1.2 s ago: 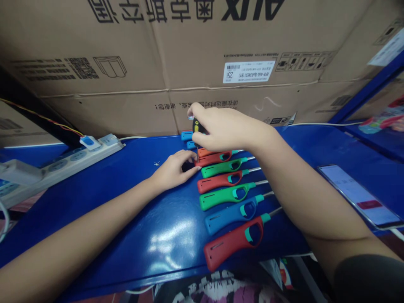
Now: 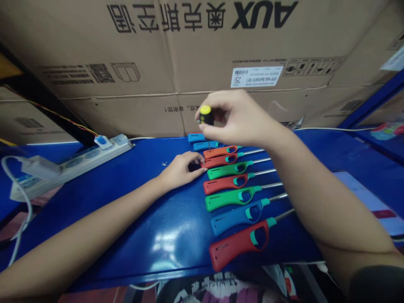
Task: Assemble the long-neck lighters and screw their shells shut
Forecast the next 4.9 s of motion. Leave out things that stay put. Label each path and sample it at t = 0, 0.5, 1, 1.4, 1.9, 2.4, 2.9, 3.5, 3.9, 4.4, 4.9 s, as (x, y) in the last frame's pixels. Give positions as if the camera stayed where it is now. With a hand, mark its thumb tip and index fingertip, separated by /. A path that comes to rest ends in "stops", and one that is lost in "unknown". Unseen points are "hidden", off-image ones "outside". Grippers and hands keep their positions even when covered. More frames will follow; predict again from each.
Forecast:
black and yellow screwdriver: (206, 118) (265, 149) (263, 163) (253, 199) (255, 210) (249, 211) (280, 149) (244, 128) (233, 129) (268, 210) (259, 209)
orange long-neck lighter: (221, 151) (221, 151) (221, 151) (221, 151) (221, 151) (221, 151) (228, 159) (236, 167) (240, 176) (236, 178) (234, 178)
blue long-neck lighter: (206, 146) (206, 146) (206, 146) (206, 146) (206, 146) (206, 146) (219, 152) (231, 157) (234, 166) (232, 164) (222, 168)
blue long-neck lighter: (198, 138) (198, 138) (198, 138) (198, 138) (198, 138) (198, 138) (191, 139) (197, 151) (198, 159) (223, 156) (211, 160)
red long-neck lighter: hidden hidden hidden hidden hidden hidden hidden (197, 144) (199, 151) (199, 153) (211, 152)
bunch of green, blue and red lighters: (238, 217) (238, 217) (238, 217) (238, 217) (235, 219) (230, 212) (255, 144) (228, 125) (216, 137) stops
bunch of red and green lighters: (228, 170) (228, 170) (228, 170) (228, 170) (228, 170) (228, 170) (228, 170) (238, 194) (243, 207) (239, 212) (237, 210)
left hand: (206, 169)/(204, 164) (205, 162)/(204, 164) (198, 152)/(192, 156) (171, 158)/(165, 164) (175, 160)/(171, 158) (208, 160)/(209, 152) (229, 147)/(219, 134) (240, 167)/(229, 144) (246, 177)/(231, 151) (239, 169)/(230, 149) (218, 217)/(216, 186)
right hand: (206, 125)/(202, 124) (260, 152)/(252, 149) (256, 168)/(257, 172) (263, 228)/(247, 204) (267, 224)/(253, 217) (257, 208)/(241, 201) (269, 160)/(264, 145) (242, 137)/(240, 126) (233, 142)/(230, 134) (273, 220)/(256, 212) (262, 218)/(248, 202)

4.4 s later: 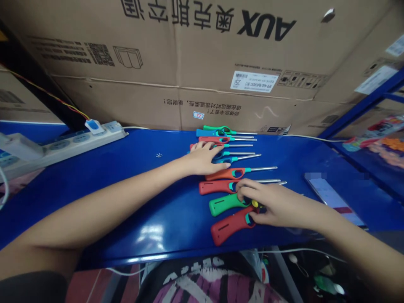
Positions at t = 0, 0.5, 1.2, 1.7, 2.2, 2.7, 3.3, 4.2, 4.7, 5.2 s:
black and yellow screwdriver: (254, 203) (246, 202) (246, 202) (238, 117) (220, 131) (242, 187) (239, 162) (212, 155) (199, 174) (206, 178)
orange long-neck lighter: (227, 174) (226, 173) (226, 173) (226, 173) (236, 197) (232, 200) (215, 192) (216, 198) (201, 201) (202, 200)
blue long-neck lighter: (225, 160) (216, 163) (216, 163) (225, 162) (227, 185) (215, 185) (215, 185) (215, 185) hidden hidden
blue long-neck lighter: (218, 152) (206, 155) (206, 155) (220, 154) (220, 174) (208, 172) stops
red long-neck lighter: (194, 147) (207, 147) (207, 147) (219, 146) (216, 164) (208, 160) stops
bunch of red and green lighters: (229, 204) (226, 202) (230, 201) (225, 117) (208, 132) (211, 130) stops
left hand: (231, 166)/(224, 147) (209, 206)/(209, 179) (210, 197)/(209, 177) (228, 159)/(219, 139) (231, 180)/(221, 154) (181, 150)/(188, 146) (201, 197)/(203, 177) (205, 206)/(199, 201) stops
right hand: (257, 212)/(243, 205) (248, 210)/(236, 195) (251, 197)/(245, 198) (237, 127)/(236, 118) (218, 143)/(214, 130) (246, 202)/(242, 192) (225, 161)/(224, 165) (191, 151)/(199, 158) (178, 169)/(194, 168) (193, 176)/(201, 180)

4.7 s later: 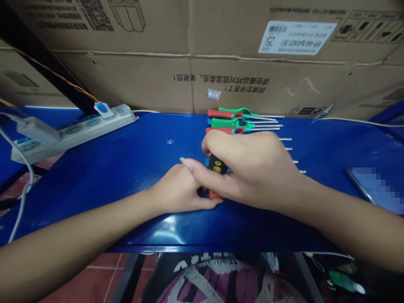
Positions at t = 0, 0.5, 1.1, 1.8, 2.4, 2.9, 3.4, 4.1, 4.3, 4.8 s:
black and yellow screwdriver: (217, 166) (226, 172) (225, 174) (223, 167) (222, 179) (225, 179) (230, 179) (227, 173) (229, 173) (231, 180)
orange long-neck lighter: (216, 195) (218, 194) (221, 194) (219, 193) (218, 194) (219, 194) (222, 193) (220, 193) (224, 191) (229, 193)
right hand: (190, 160)/(210, 158) (211, 170)/(219, 174) (222, 178)/(207, 165) (218, 170)/(212, 160) (224, 176)/(212, 161) (225, 182)/(214, 172) (227, 184)/(221, 173) (226, 180)/(216, 166) (220, 182)/(220, 166) (228, 183)/(222, 175)

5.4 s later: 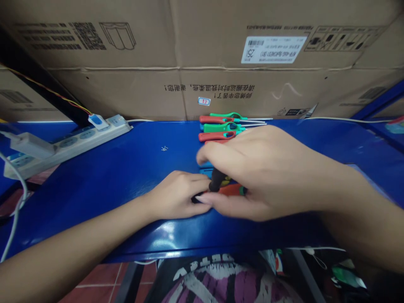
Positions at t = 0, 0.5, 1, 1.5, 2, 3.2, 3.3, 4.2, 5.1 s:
black and yellow screwdriver: (217, 178) (222, 179) (219, 180) (250, 157) (235, 143) (226, 142) (227, 141) (219, 145) (215, 150)
orange long-neck lighter: (230, 191) (220, 193) (226, 193) (230, 193) (232, 192) (228, 201) stops
left hand: (213, 203)/(211, 199) (212, 202)/(210, 198) (213, 203)/(212, 196) (213, 206)/(211, 199) (211, 198)/(209, 199) (202, 170)/(194, 178) (183, 148)/(174, 158) (192, 166)/(191, 164) (205, 187)/(208, 175)
right hand: (211, 184)/(210, 170) (216, 182)/(211, 173) (219, 185)/(214, 176) (240, 155)/(236, 155) (230, 141)/(213, 125) (221, 144)/(207, 124) (222, 144)/(208, 124) (216, 142)/(214, 137) (212, 143)/(210, 140)

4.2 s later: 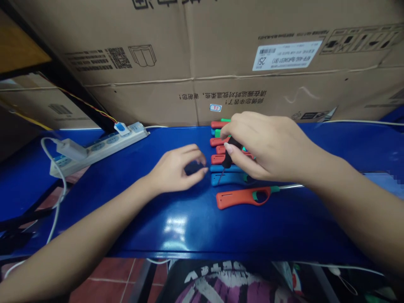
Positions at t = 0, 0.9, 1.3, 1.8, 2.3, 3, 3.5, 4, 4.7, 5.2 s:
black and yellow screwdriver: (232, 151) (228, 155) (232, 160) (211, 169) (214, 168) (216, 168) (219, 164) (221, 164) (224, 167) (224, 167)
blue long-neck lighter: (232, 178) (232, 182) (232, 187) hidden hidden (211, 192) (217, 190) stops
left hand: (205, 169)/(204, 168) (217, 191)/(220, 179) (218, 196)/(222, 185) (217, 197)/(220, 189) (228, 214)/(230, 184) (222, 211)/(229, 191) (216, 196)/(222, 190) (220, 196)/(223, 188) (220, 197)/(220, 186) (218, 196)/(218, 192)
right hand: (230, 148)/(227, 143) (225, 149)/(223, 145) (213, 155)/(227, 155) (203, 169)/(196, 162) (198, 167)/(212, 160) (209, 171)/(213, 165) (210, 165)/(210, 155) (213, 164)/(215, 160) (211, 168)/(219, 164) (221, 172)/(219, 164)

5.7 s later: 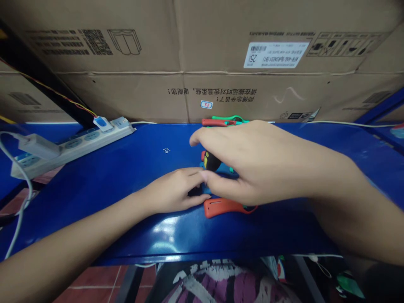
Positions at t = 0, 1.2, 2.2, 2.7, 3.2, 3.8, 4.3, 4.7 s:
black and yellow screwdriver: (211, 162) (210, 161) (211, 162) (207, 162) (212, 162) (233, 133) (232, 137) (232, 138)
blue long-neck lighter: (207, 189) (212, 190) (210, 190) (211, 191) (212, 191) (231, 185) stops
left hand: (208, 198)/(210, 189) (208, 197)/(209, 189) (209, 196)/(204, 191) (209, 197)/(205, 190) (209, 197)/(211, 183) (209, 187)/(209, 189) (214, 185)/(202, 186) (216, 185)/(203, 184)
right hand: (204, 167)/(206, 159) (201, 167)/(199, 151) (204, 167)/(202, 157) (204, 166)/(195, 153) (208, 163)/(205, 162) (230, 136)/(232, 137) (228, 138)/(233, 142) (227, 139)/(231, 141)

